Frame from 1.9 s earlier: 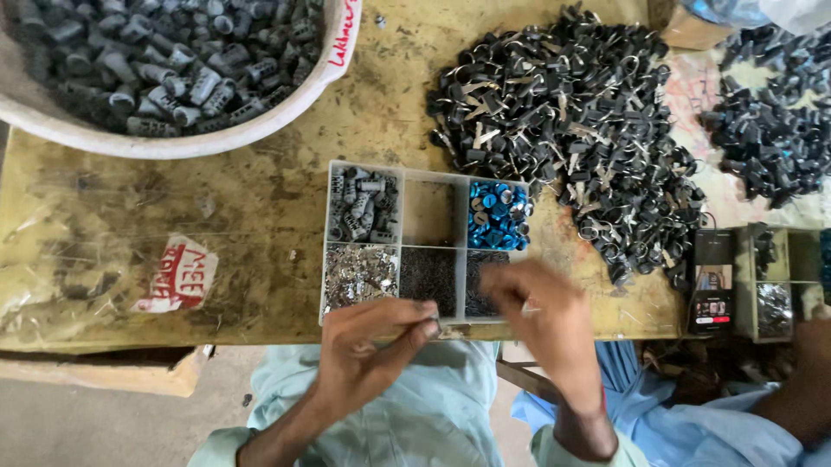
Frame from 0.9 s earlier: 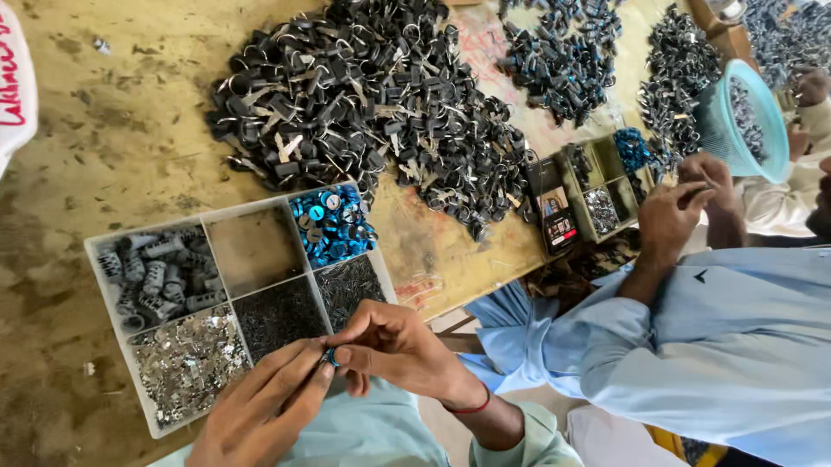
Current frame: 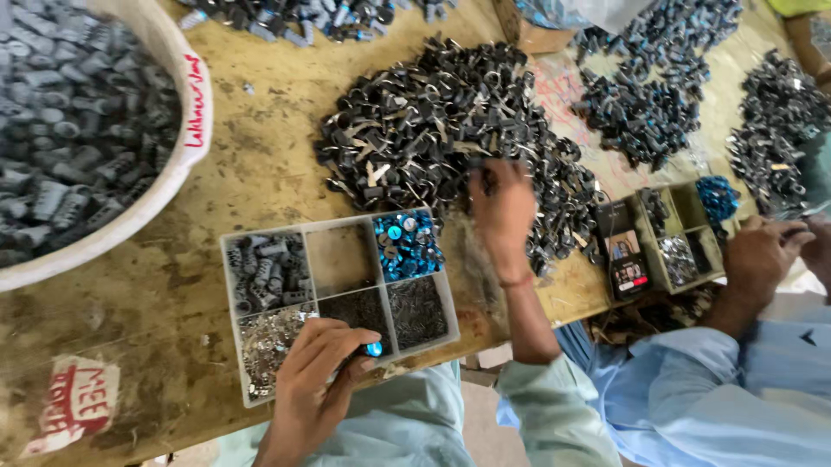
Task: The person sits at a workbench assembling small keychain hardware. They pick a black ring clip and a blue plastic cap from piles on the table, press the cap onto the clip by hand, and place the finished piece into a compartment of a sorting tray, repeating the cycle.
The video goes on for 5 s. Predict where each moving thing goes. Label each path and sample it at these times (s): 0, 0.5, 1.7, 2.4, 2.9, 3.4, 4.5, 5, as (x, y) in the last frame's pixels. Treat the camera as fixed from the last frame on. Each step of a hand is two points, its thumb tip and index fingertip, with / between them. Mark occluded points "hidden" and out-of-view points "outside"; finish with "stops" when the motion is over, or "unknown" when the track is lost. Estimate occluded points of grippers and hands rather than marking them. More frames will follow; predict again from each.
grey lock cylinder: (365, 352) (371, 354) (393, 390) (468, 263) stops
blue lock cap: (373, 349) (380, 351) hidden hidden (475, 274) stops
black-headed keys on a ring: (488, 178) (554, 229) (410, 387) (457, 328) (488, 291) stops
small silver lock shutter: hidden hidden hidden hidden (348, 371) (361, 365) (372, 353) (365, 372)
left hand: (368, 359)/(370, 335) (375, 366)/(377, 340) (409, 393)/(407, 367) (215, 352)/(202, 336) (342, 381)/(328, 379) (358, 369)/(356, 367) (364, 361)/(369, 355) (353, 374)/(359, 377)
right hand: (479, 170)/(489, 167) (554, 235)/(566, 243) (431, 394)/(409, 358) (483, 277)/(476, 264) (385, 381)/(372, 368) (390, 351)/(383, 337) (419, 328)/(411, 307) (372, 358)/(357, 330)

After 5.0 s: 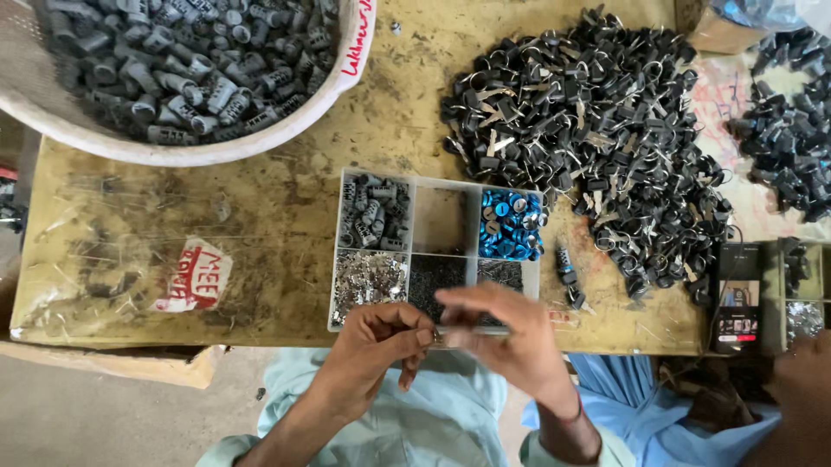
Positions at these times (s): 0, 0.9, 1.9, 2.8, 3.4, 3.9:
grey lock cylinder: (565, 261) (565, 261) (565, 261) (565, 261) (565, 261) (548, 263)
grey lock cylinder: hidden (423, 279) (438, 318) (449, 330) (460, 355) (419, 298)
blue lock cap: hidden hidden hidden (460, 333) (445, 314) (431, 296)
small silver lock shutter: (434, 335) (407, 304) hidden hidden hidden hidden
left hand: (423, 333)/(426, 337) (393, 311)/(404, 311) (424, 342)/(426, 324) (430, 365)/(441, 346) (459, 373)/(464, 351) (427, 307)/(429, 285)
right hand: (445, 324)/(440, 293) (429, 282)/(418, 257) (462, 342)/(447, 309) (470, 336)/(472, 327) (465, 354)/(480, 336) (562, 303)/(580, 283)

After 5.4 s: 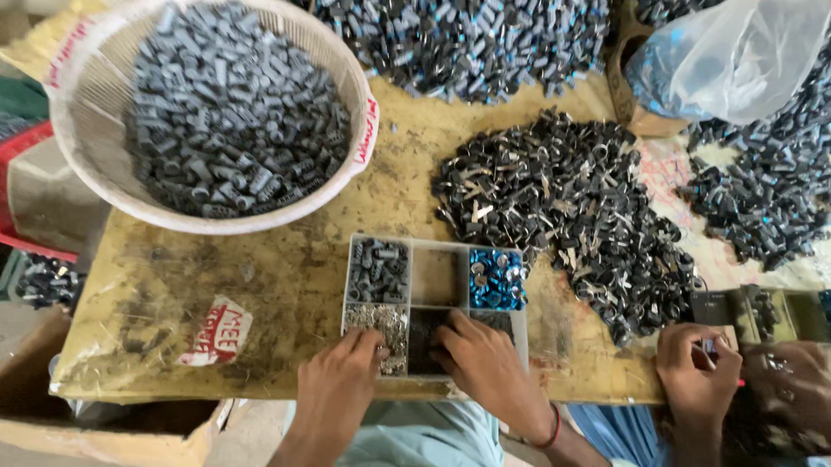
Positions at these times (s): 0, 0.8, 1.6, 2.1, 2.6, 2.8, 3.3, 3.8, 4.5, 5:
small silver lock shutter: hidden (361, 354) (432, 375) (438, 380) (439, 373) (435, 375) (448, 387) (445, 388) (442, 383) (433, 371)
left hand: (380, 353)/(377, 345) (373, 352)/(371, 341) (421, 382)/(426, 362) (431, 385)/(444, 365) (428, 379)/(426, 370) (425, 376)/(421, 372) (436, 392)/(442, 382) (434, 394)/(440, 380) (430, 382)/(430, 368) (432, 376)/(429, 370)
right hand: (436, 355)/(444, 343) (436, 357)/(436, 347) (444, 373)/(436, 379) (445, 381)/(439, 377) (446, 377)/(449, 367) (450, 382)/(455, 379) (453, 385)/(448, 386) (452, 389)/(449, 386) (448, 387)/(462, 375) (491, 361)/(497, 359)

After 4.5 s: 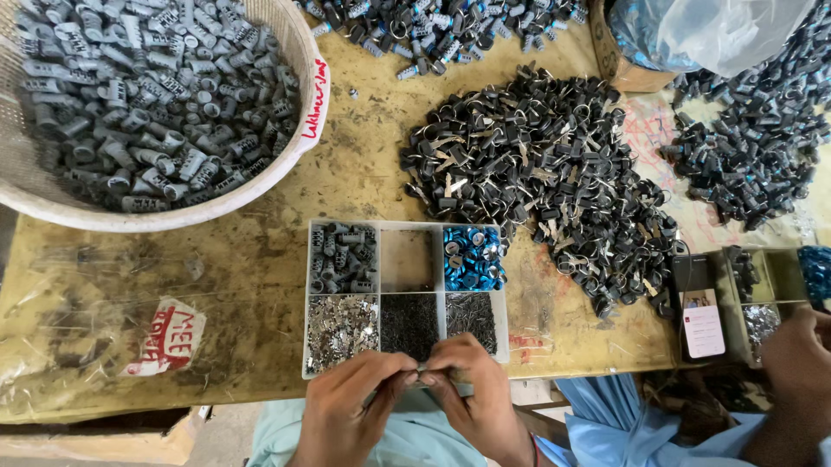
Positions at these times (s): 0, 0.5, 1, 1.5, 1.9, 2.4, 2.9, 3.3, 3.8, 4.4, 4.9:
grey lock cylinder: hidden hidden hidden hidden hidden hidden (402, 340) (422, 358) (411, 353) (424, 378) (427, 369)
blue lock cap: hidden hidden hidden hidden hidden hidden hidden hidden hidden (476, 255) (440, 366)
small silver lock shutter: (418, 372) (411, 356) (428, 356) (431, 369) (408, 379) (400, 361) (392, 354) (409, 361) hidden hidden hidden
left hand: (406, 372)/(404, 359) (409, 362)/(407, 356) (421, 356)/(426, 358) (424, 373)/(424, 369) (403, 384)/(407, 385) (398, 366)/(399, 369) (387, 359)/(388, 360) (407, 364)/(403, 367) (409, 370)/(400, 358) (420, 392)/(419, 380) (405, 396)/(424, 374)
right hand: (425, 376)/(439, 363) (471, 341)/(477, 338) (440, 372)/(445, 360) (444, 373)/(452, 362) (426, 364)/(420, 336) (390, 260)/(390, 238) (419, 342)/(388, 311) (441, 361)/(418, 338) (437, 371)/(416, 341) (477, 262)/(477, 254) (457, 378)/(439, 356)

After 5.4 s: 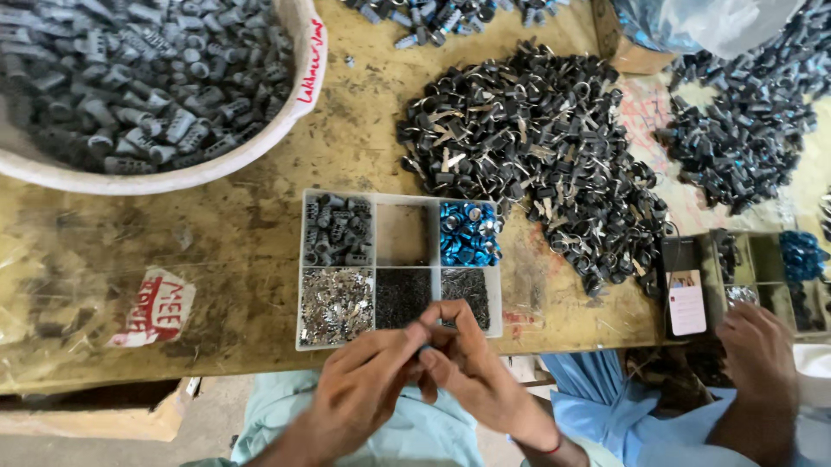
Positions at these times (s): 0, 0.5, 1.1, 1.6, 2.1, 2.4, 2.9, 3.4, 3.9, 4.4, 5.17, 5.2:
grey lock cylinder: (419, 353) (397, 322) (395, 325) (395, 326) (394, 335) (406, 350) (407, 351) (546, 264) (512, 265) stops
blue lock cap: (426, 353) (406, 319) (404, 323) (404, 326) (403, 335) (414, 352) (415, 353) (547, 274) (509, 279) stops
black-headed keys on a ring: hidden (554, 217) (562, 238) (544, 255) (548, 283) (434, 343) (440, 348) (483, 319) (516, 297) stops
left hand: (423, 359)/(421, 328) (402, 326)/(406, 303) (404, 337)/(408, 309) (404, 340)/(408, 312) (398, 345)/(405, 322) (404, 361)/(411, 334) (399, 361)/(403, 336) (366, 331)/(368, 299) (331, 321)/(322, 312) (336, 324)/(336, 310) (397, 326)/(397, 312) (399, 326)/(400, 315)
right hand: (426, 356)/(427, 327) (544, 217)/(546, 203) (583, 236)/(586, 220) (543, 264)/(549, 248) (553, 263)/(546, 267) (444, 346)/(439, 328) (450, 351)/(441, 313) (525, 297)/(562, 261) (393, 326)/(393, 309) (390, 321)/(394, 309) (417, 324)/(414, 326) (418, 323)/(414, 326)

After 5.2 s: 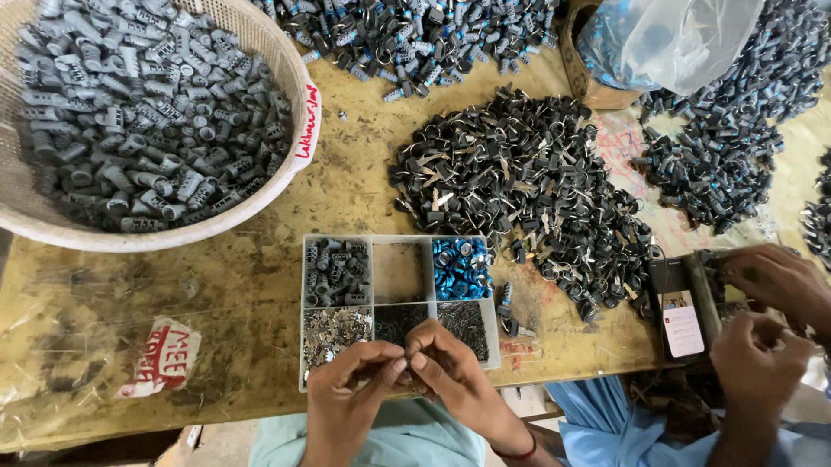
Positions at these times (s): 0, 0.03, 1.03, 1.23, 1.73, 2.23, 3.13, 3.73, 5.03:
left hand: (397, 363)/(397, 348) (399, 363)/(400, 352) (403, 368)/(409, 364) (404, 368)/(411, 367) (398, 361)/(403, 363) (402, 383)/(406, 379) (402, 361)/(400, 354) (402, 359)/(402, 355) outside
right hand: (417, 359)/(414, 361) (417, 358)/(414, 361) (418, 360)/(414, 340) (419, 360)/(414, 337) (415, 354)/(414, 352) (416, 380)/(427, 357) (462, 348)/(467, 336) (458, 345)/(462, 338) outside

